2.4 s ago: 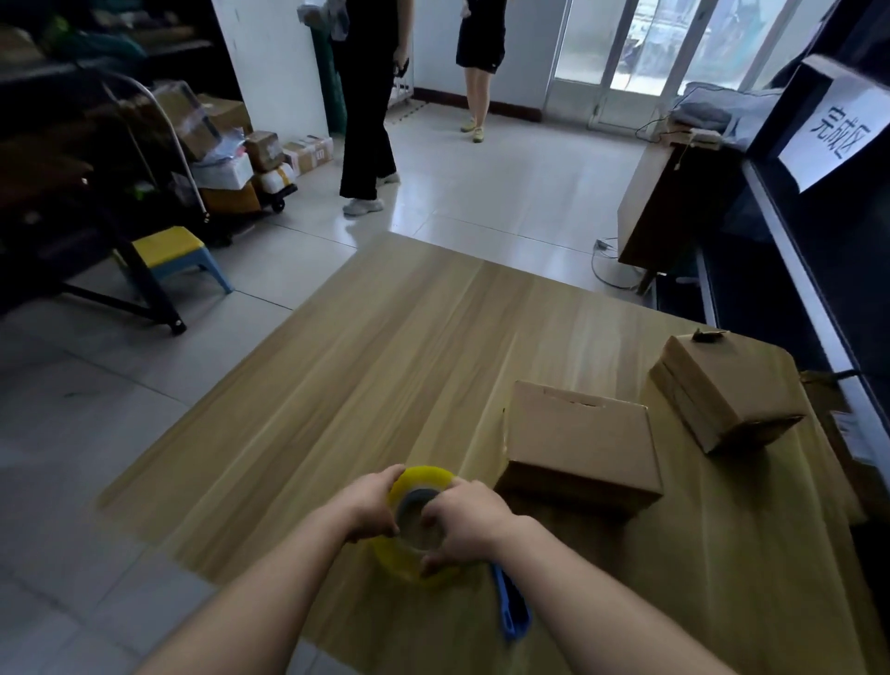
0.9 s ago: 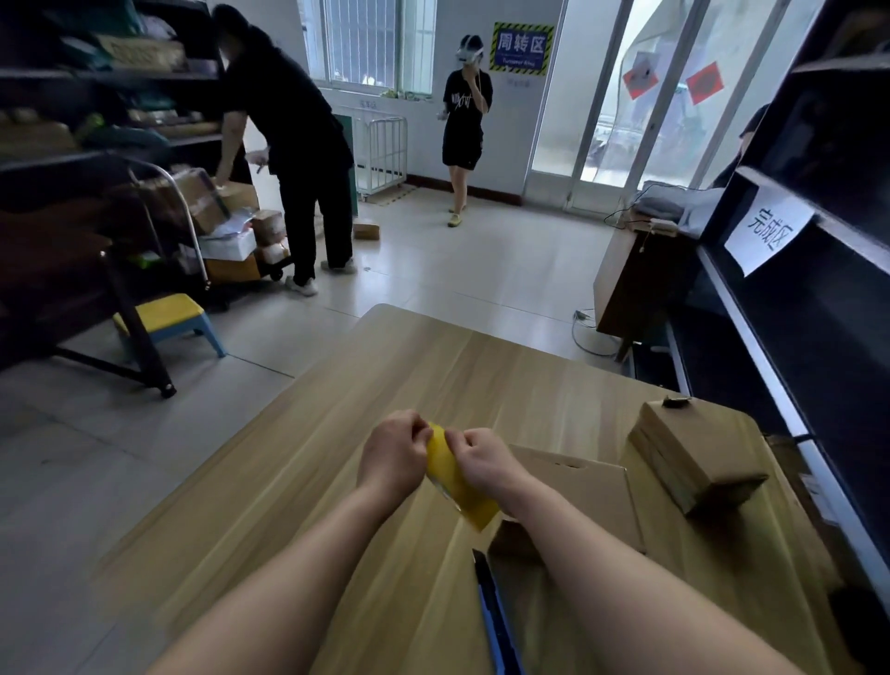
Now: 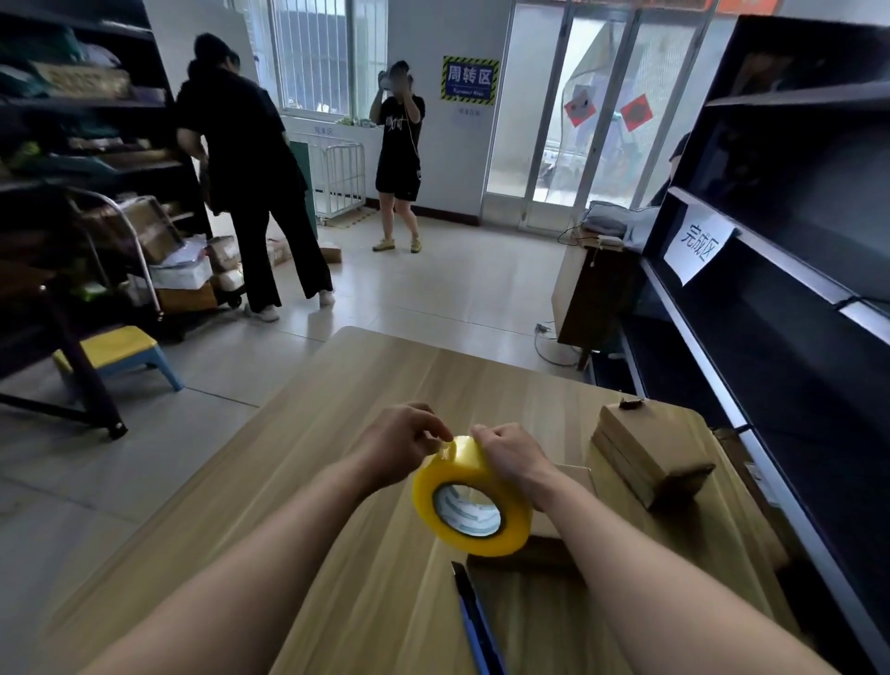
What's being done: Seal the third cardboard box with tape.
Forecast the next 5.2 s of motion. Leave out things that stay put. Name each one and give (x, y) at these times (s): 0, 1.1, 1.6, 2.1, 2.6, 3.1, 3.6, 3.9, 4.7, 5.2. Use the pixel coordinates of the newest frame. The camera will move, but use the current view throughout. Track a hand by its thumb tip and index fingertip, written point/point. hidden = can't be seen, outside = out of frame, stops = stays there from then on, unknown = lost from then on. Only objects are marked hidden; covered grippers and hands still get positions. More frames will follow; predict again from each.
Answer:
yellow tape roll: (470, 498) (466, 443) (536, 445) (610, 441) (632, 451) (640, 468) (637, 486) (631, 490) stops
left hand: (439, 440)/(451, 438) (427, 394)/(425, 406) (495, 399)/(486, 413) (525, 394)/(528, 408) (491, 411)/(495, 424) (482, 423)/(484, 435) (474, 446)/(476, 462) (473, 452)/(475, 466) (471, 457)/(472, 471) (470, 458)/(470, 472)
right hand: (472, 422)/(472, 453) (432, 444)/(453, 423) (505, 438)/(523, 424) (585, 446)/(580, 406) (608, 455)/(615, 420) (615, 469)/(626, 435) (624, 488)/(627, 460) (625, 489)/(620, 464) (622, 492)/(615, 469) (623, 491)/(615, 471)

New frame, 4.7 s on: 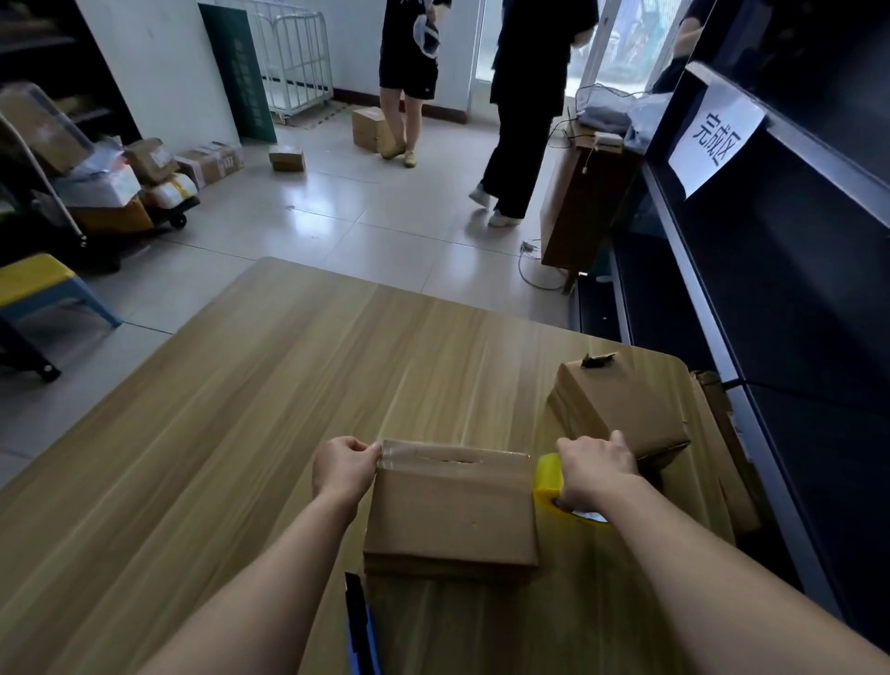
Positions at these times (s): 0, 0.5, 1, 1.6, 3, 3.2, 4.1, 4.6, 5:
yellow tape roll: (573, 490) (574, 490) (575, 493) (573, 496) (576, 496) (576, 497) (561, 507) (512, 504) (482, 534)
brown cardboard box: (452, 509) (452, 509) (452, 509) (452, 509) (450, 508) (451, 506) (431, 494) (385, 458) (364, 441)
left hand: (378, 440)/(378, 459) (377, 442)/(377, 460) (377, 442)/(374, 460) (373, 446)/(372, 461) (366, 441)/(355, 441) (407, 444)/(377, 428) (512, 507)/(462, 428) (455, 499)/(462, 432) (413, 485)/(435, 427)
right hand: (567, 484)/(563, 452) (569, 482)/(563, 453) (570, 488)/(562, 454) (568, 489)/(562, 456) (557, 495)/(555, 460) (556, 497)/(554, 462) (534, 507)/(543, 473) (485, 504)/(492, 455) (438, 503)/(463, 472)

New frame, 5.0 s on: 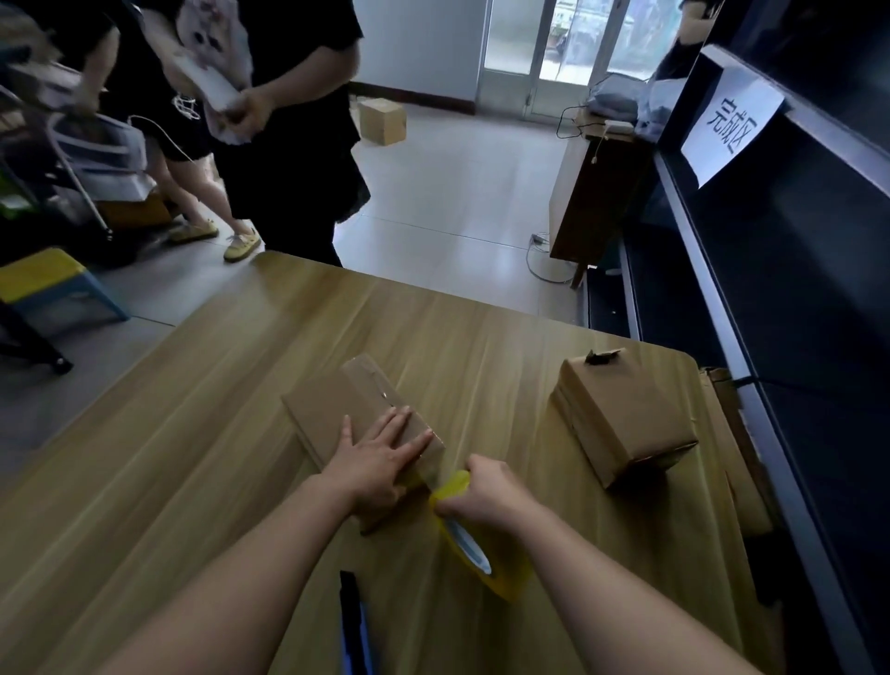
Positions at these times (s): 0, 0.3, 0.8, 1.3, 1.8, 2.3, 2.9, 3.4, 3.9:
yellow tape roll: (478, 536) (478, 532) (480, 536) (457, 551) (353, 538) (306, 558) (289, 572) (296, 577) (292, 589)
brown cardboard box: (360, 438) (360, 434) (281, 445) stops
blue utility knife: (355, 626) (355, 626) (355, 626) (355, 626) (355, 626) outside (375, 631) (313, 487) (272, 483)
left hand: (409, 484)/(432, 425) (406, 484)/(423, 419) (444, 473)/(435, 462) (465, 502)/(425, 474) (359, 483)/(335, 465) (322, 486)/(309, 474) (307, 508)/(289, 488) (319, 521)/(304, 506) (312, 524)/(303, 518)
right hand: (433, 504)/(460, 472) (420, 496)/(460, 464) (467, 463)/(466, 465) (463, 477)/(452, 480) (396, 551)/(391, 558) outside/(365, 639) (417, 607)/(421, 597) (348, 487)/(351, 466) (311, 483)/(322, 444)

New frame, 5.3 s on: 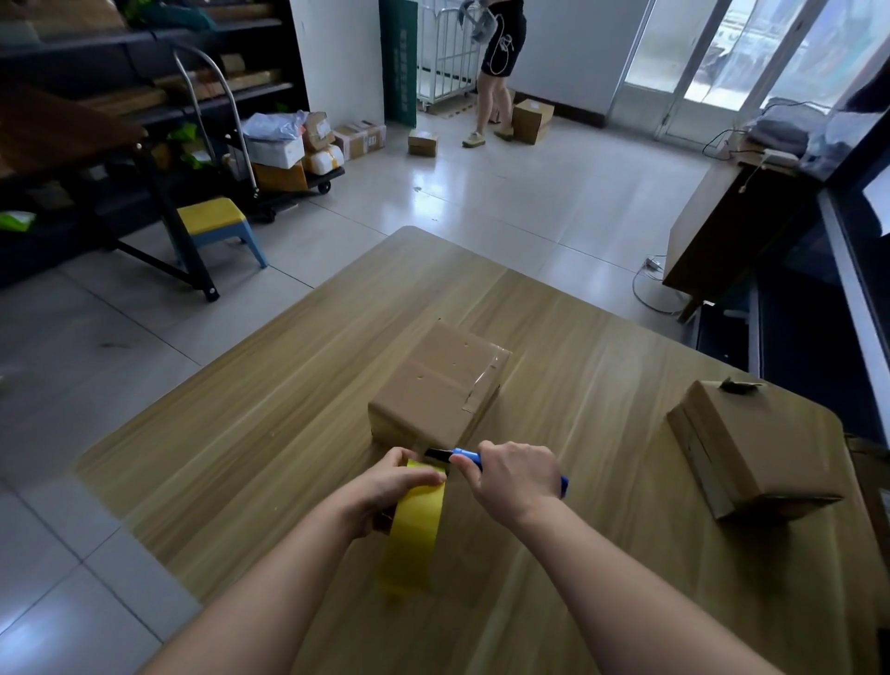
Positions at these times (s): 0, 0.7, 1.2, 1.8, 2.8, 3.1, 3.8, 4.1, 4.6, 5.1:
yellow tape roll: (414, 526) (412, 527) (408, 527) (411, 530) (410, 561) (416, 560) (425, 547) (428, 537) (414, 556) (408, 561)
blue utility knife: (494, 469) (504, 470) (511, 462) (441, 433) (461, 484) (465, 484) (479, 484) (511, 468) (496, 579) (507, 606)
left hand: (447, 473)/(423, 462) (448, 472)/(423, 465) (439, 470)/(416, 465) (443, 480)/(423, 466) (449, 528)/(439, 487) (452, 544)/(444, 476) (454, 490)/(456, 480) (443, 483)/(441, 487) (434, 497)/(431, 497) (432, 500)/(432, 500)
right hand: (458, 448)/(492, 459) (459, 463)/(510, 472) (505, 454)/(511, 451) (434, 448)/(439, 413) (433, 495)/(442, 484) (436, 492)/(444, 479) (448, 496)/(456, 481) (482, 473)/(488, 463) (486, 578)/(492, 561) (480, 575)/(488, 556)

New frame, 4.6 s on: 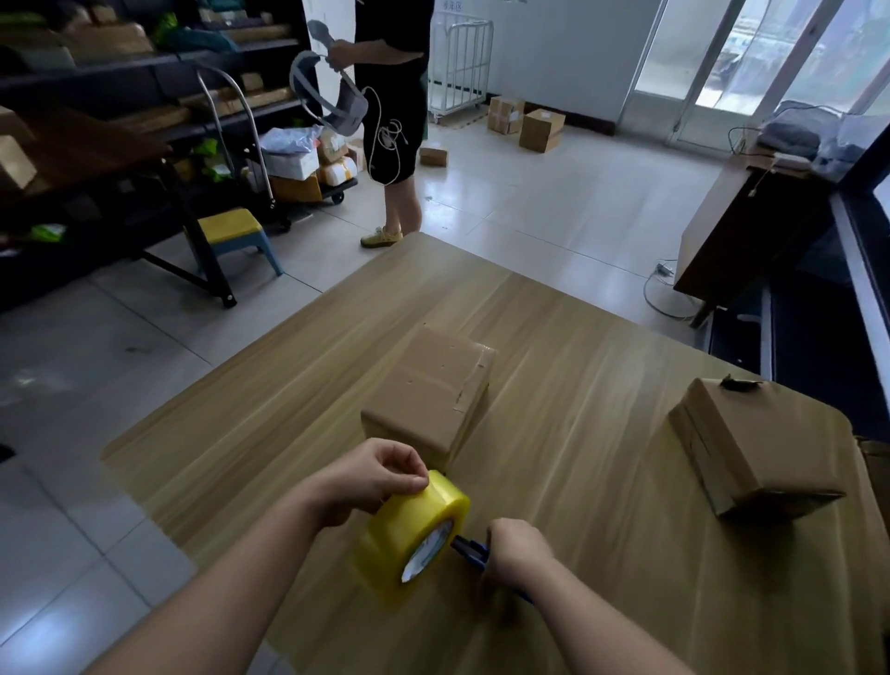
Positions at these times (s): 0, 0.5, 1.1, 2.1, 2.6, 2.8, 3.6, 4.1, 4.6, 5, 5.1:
yellow tape roll: (412, 537) (406, 542) (357, 463) (477, 401) (489, 388) (516, 435) (544, 492) (539, 501) (534, 507) stops
brown cardboard box: (428, 395) (428, 395) (422, 386) (439, 437) stops
blue utility knife: (494, 566) (504, 593) (501, 585) stops
left hand: (431, 482)/(429, 483) (430, 485)/(430, 485) (384, 408)/(386, 409) (452, 343)/(446, 349) (450, 323)/(446, 335) (422, 300)/(417, 310) (424, 329)/(418, 339) (427, 344)/(419, 351) (426, 349)/(421, 354) stops
right hand: (485, 567)/(492, 552) (480, 564)/(488, 546) (423, 435)/(419, 400) (443, 354)/(465, 390) (456, 340)/(479, 364) (476, 364)/(511, 378) (531, 416)/(547, 447) (526, 421)/(545, 454) (521, 430)/(541, 466) stops

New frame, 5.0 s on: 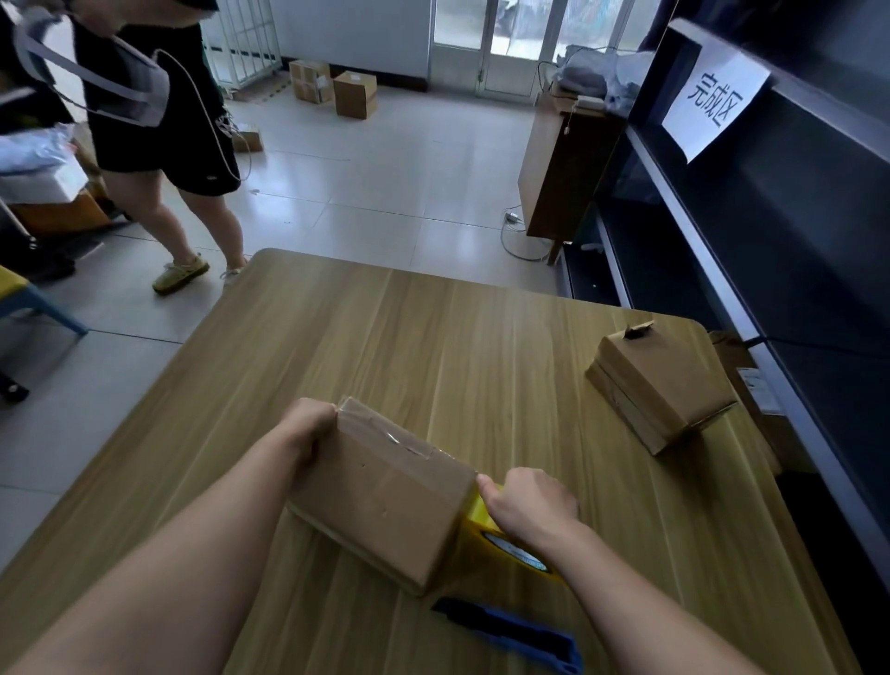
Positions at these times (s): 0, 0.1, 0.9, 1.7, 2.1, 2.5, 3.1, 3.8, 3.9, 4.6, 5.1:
yellow tape roll: (516, 537) (516, 536) (515, 538) (516, 531) (525, 530) (542, 531) (550, 401) (541, 392) (532, 396) (496, 421) (444, 429)
brown cardboard box: (382, 494) (382, 493) (386, 496) (377, 494) (371, 493) (380, 501) (443, 524) (440, 522) (432, 524) (374, 510) (335, 527)
left hand: (334, 411)/(335, 426) (333, 409)/(331, 419) (367, 408)/(338, 388) (456, 454)/(419, 402) (466, 594)/(488, 453) (445, 597)/(498, 462) (500, 540)/(479, 381) (432, 548)/(399, 387) (414, 556)/(394, 392) (334, 561)/(337, 399) (423, 505)/(372, 393)
right hand: (481, 469)/(507, 493) (481, 469)/(507, 493) (483, 470)/(506, 493) (491, 461)/(507, 483) (495, 472)/(510, 484) (495, 470)/(520, 485) (553, 402)/(590, 374) (582, 378)/(570, 315) (573, 380)/(562, 318) (535, 398)/(517, 342) (478, 418)/(458, 362)

